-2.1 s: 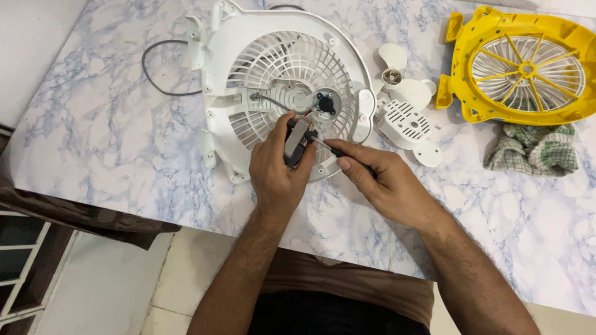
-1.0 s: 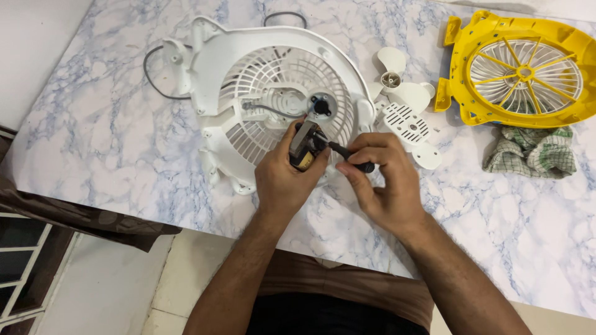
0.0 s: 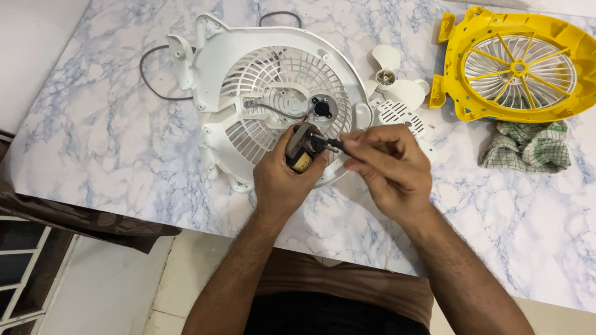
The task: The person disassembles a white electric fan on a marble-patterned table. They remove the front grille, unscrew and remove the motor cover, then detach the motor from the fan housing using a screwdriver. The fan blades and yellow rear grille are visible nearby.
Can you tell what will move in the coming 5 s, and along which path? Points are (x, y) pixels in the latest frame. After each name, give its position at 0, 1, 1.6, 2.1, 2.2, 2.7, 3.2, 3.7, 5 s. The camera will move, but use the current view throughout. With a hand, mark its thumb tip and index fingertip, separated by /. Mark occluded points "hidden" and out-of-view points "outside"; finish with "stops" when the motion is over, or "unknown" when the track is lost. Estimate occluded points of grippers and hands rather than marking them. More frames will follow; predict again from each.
black-handled screwdriver: (343, 147) (347, 151) (344, 153) (344, 152) (344, 151) (344, 146) (341, 145) (339, 144) (322, 143)
left hand: (327, 154)/(304, 126) (327, 157)/(306, 127) (330, 157)/(305, 126) (328, 157)/(305, 127) (328, 156)/(304, 127) (327, 153)/(304, 125) (324, 151)/(301, 122) (324, 151)/(303, 123) (311, 146)/(285, 114)
right hand: (351, 163)/(349, 147) (347, 170)/(347, 159) (341, 174)/(341, 161) (340, 175)/(344, 155) (347, 168)/(346, 155) (356, 154)/(355, 140) (357, 158)/(353, 143) (351, 162)/(349, 145) (345, 166)/(330, 145)

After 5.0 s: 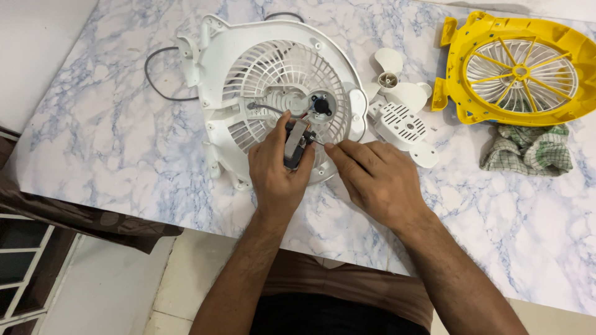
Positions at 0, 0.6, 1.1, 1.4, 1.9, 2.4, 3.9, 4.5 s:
motor stator with yellow coil: (295, 143) (298, 145) (296, 144) (306, 150) (312, 152) (314, 153) (315, 143) (291, 134)
black-handled screwdriver: (322, 143) (351, 161) (328, 149) (348, 172) (351, 171) (358, 168) (360, 158) (364, 160)
metal rotor with shaft and black bracket: (309, 137) (312, 140) (310, 140) (319, 146) (325, 147) stops
black motor end bracket: (289, 127) (291, 130) (290, 129) (302, 134) (309, 136) (308, 142) hidden hidden
left hand: (311, 146)/(285, 114) (315, 149)/(289, 116) (314, 149)/(289, 116) (318, 152)/(298, 119) (323, 156)/(307, 123) (323, 154)/(306, 127) (330, 157)/(311, 122) (305, 140)/(286, 113)
right hand: (345, 167)/(330, 145) (333, 163)/(323, 143) (339, 162)/(330, 143) (333, 161)/(335, 147) (331, 158)/(337, 148) (335, 158)/(336, 147) (336, 157)/(339, 140) (339, 155)/(339, 139)

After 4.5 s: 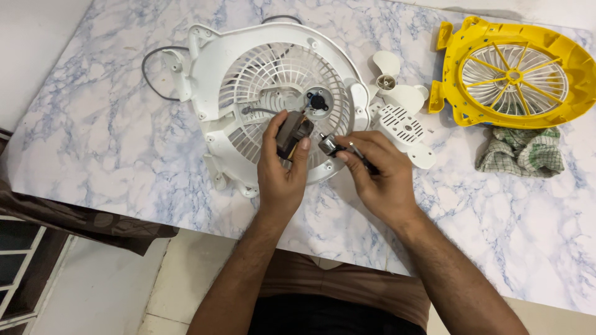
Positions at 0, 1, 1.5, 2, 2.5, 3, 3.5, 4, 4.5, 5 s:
white fan housing with grille: (274, 103) (253, 92) (253, 91) (253, 91) (253, 90) (253, 92) (277, 101) (269, 100) stops
motor stator with yellow coil: (292, 135) (269, 119) (286, 123) (285, 123) (280, 121) (315, 131) (320, 135) (298, 132) (296, 130) (285, 123)
black-handled screwdriver: (365, 161) (355, 152) (341, 169) (340, 168) (339, 168) (354, 172) (358, 167) (403, 136) (383, 146) (373, 169)
metal rotor with shaft and black bracket: (329, 145) (351, 146) stops
black motor end bracket: hidden (262, 114) (265, 113) (267, 113) (270, 112) (305, 114) (340, 116) (375, 117) (372, 136) (367, 137)
left hand: (306, 141)/(287, 114) (285, 122)/(260, 99) (298, 128)/(283, 105) (298, 129)/(281, 104) (290, 125)/(264, 94) (311, 143)/(309, 115) (327, 149)/(329, 125) (307, 136)/(289, 114) (293, 132)/(288, 114) (301, 138)/(271, 104)
right hand: (340, 156)/(339, 140) (361, 160)/(351, 145) (348, 174)/(334, 157) (349, 172)/(334, 155) (345, 168)/(341, 152) (330, 163)/(335, 136) (337, 158)/(337, 139) (392, 126)/(391, 109) (374, 145)/(373, 126) (363, 163)/(363, 155)

